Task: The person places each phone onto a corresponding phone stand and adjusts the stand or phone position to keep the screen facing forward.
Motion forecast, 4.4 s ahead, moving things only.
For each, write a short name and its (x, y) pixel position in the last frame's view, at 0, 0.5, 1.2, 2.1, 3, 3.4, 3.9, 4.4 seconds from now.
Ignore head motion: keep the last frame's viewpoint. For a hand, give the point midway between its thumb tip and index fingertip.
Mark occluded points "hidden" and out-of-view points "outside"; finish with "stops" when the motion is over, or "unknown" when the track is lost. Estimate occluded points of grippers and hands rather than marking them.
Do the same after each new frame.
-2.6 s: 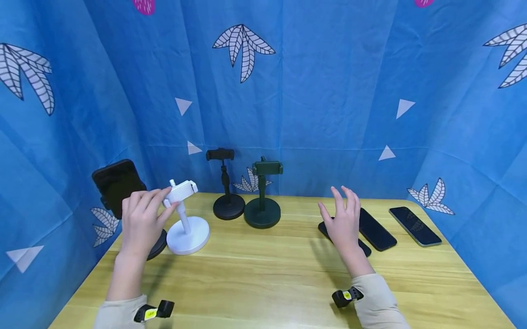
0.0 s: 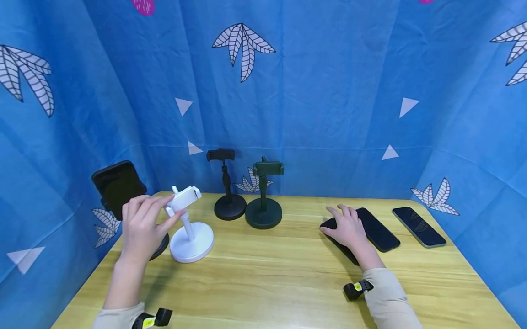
black smartphone: (345, 241) (344, 242) (344, 242) (345, 241) (344, 238) (342, 237) (338, 229) (334, 222)
right hand: (325, 216) (325, 224) (325, 225) (326, 224) (327, 218) (325, 216) (322, 209) (321, 201)

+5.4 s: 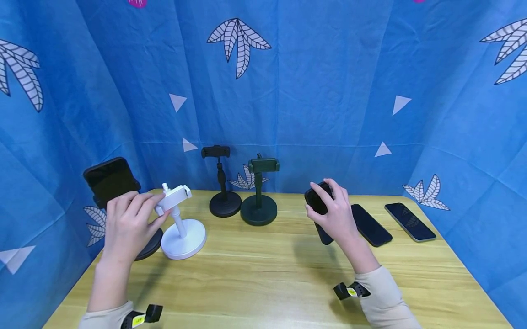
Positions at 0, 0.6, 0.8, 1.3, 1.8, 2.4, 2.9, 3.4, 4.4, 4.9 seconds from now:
black smartphone: (323, 213) (314, 215) (309, 216) (301, 220) (291, 222) (276, 221) (264, 219) (252, 217) (236, 212) (224, 209)
right hand: (310, 194) (300, 199) (296, 201) (288, 207) (277, 210) (262, 209) (250, 209) (238, 208) (222, 203) (211, 199)

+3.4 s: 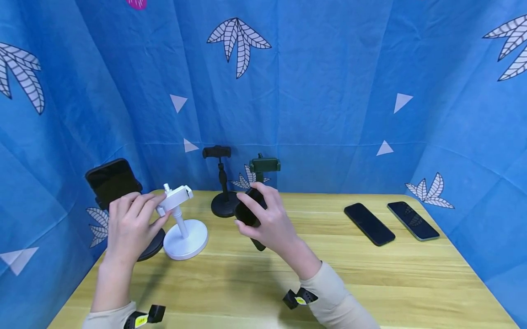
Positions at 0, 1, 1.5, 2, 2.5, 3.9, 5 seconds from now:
white phone stand: (181, 223) (181, 223) (180, 223) (181, 223) (180, 223) (181, 234) (181, 237)
black smartphone: (254, 218) (238, 212) (225, 209) (214, 208) (204, 207) (183, 203) (172, 202)
right hand: (240, 208) (223, 203) (213, 199) (202, 199) (192, 198) (172, 193) (160, 191)

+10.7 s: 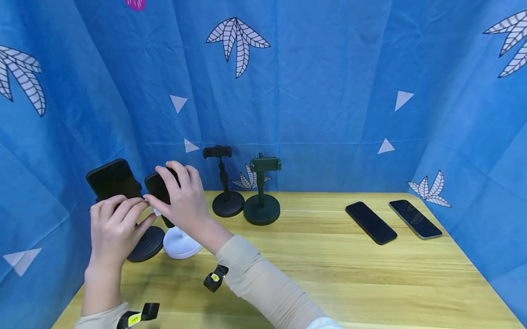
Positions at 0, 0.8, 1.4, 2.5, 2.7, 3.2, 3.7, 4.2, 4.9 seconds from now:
left hand: (155, 206) (154, 207) (154, 206) (154, 208) (153, 210) (150, 212) (159, 212) (179, 210) (208, 207)
right hand: (155, 183) (157, 188) (162, 189) (162, 190) (163, 189) (176, 187) (201, 182) (229, 178) (266, 177)

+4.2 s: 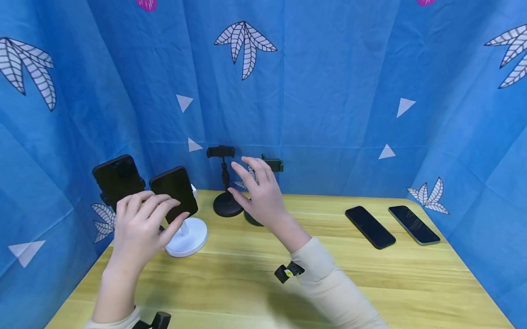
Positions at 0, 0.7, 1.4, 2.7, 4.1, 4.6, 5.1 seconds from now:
slim black phone stand: (226, 182) (226, 182) (226, 182) (226, 182) (236, 179) (236, 182) (236, 188)
left hand: (185, 207) (212, 205) (236, 189) (235, 150) (224, 152) (224, 157) (226, 162)
right hand: (233, 177) (270, 177) (300, 182) (350, 191) (367, 198) stops

